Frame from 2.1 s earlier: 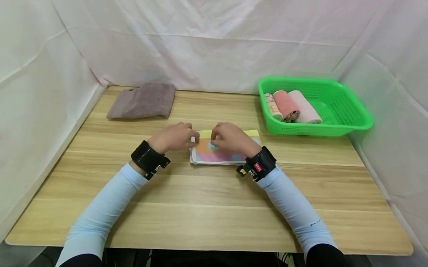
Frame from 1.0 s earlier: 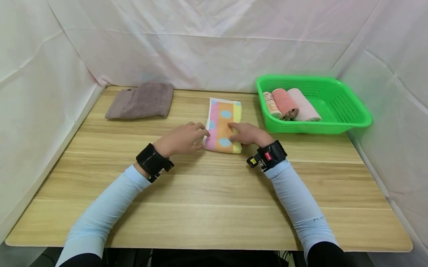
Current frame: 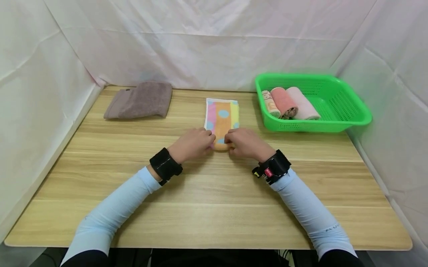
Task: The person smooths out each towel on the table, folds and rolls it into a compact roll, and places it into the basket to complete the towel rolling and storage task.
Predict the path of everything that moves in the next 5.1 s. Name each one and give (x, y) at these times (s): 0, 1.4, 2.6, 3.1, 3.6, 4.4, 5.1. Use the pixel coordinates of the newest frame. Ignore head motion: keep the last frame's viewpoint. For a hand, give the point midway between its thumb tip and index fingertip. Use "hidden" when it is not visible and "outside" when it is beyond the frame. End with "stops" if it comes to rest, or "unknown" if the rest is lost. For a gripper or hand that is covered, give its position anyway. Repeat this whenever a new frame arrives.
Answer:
colorful polka-dot towel: (222, 125) (218, 127) (219, 131) (220, 134) (221, 136) (220, 138) (218, 141)
right hand: (231, 148) (230, 145) (230, 146) (228, 145) (226, 145) stops

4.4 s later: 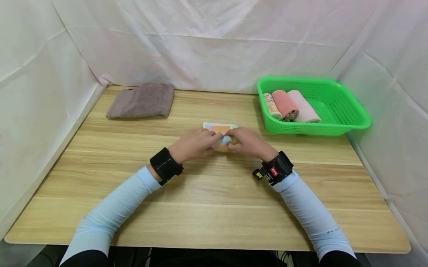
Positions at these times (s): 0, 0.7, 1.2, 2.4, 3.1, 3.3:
colorful polka-dot towel: (222, 139) (220, 142) (221, 144) (230, 147) (229, 148) (231, 143)
left hand: (215, 143) (215, 147) (218, 144) (220, 135) (222, 133) (224, 129)

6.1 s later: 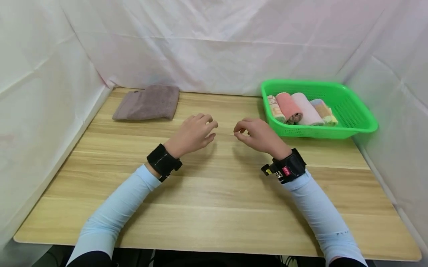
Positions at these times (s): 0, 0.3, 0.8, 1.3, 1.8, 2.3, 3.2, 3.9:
gray-brown towel: (148, 104) (148, 104) (150, 102) (164, 104) (209, 140) (209, 150) (209, 146) hidden
left hand: (214, 130) (190, 114) (146, 110) (166, 90) (210, 133) (216, 150) (208, 121) unknown
right hand: (236, 134) (238, 135) (238, 136) (237, 135) (232, 128) (234, 132) (245, 148) unknown

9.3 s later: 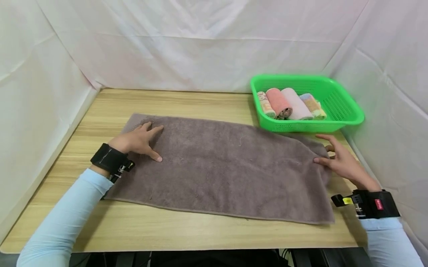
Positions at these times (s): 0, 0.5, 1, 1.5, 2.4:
gray-brown towel: (224, 168) (224, 175) (223, 175) (222, 176) (227, 174)
left hand: (160, 142) (157, 140) (149, 130) (142, 131) (140, 123)
right hand: (317, 147) (318, 145) (306, 141) (304, 148) (330, 130)

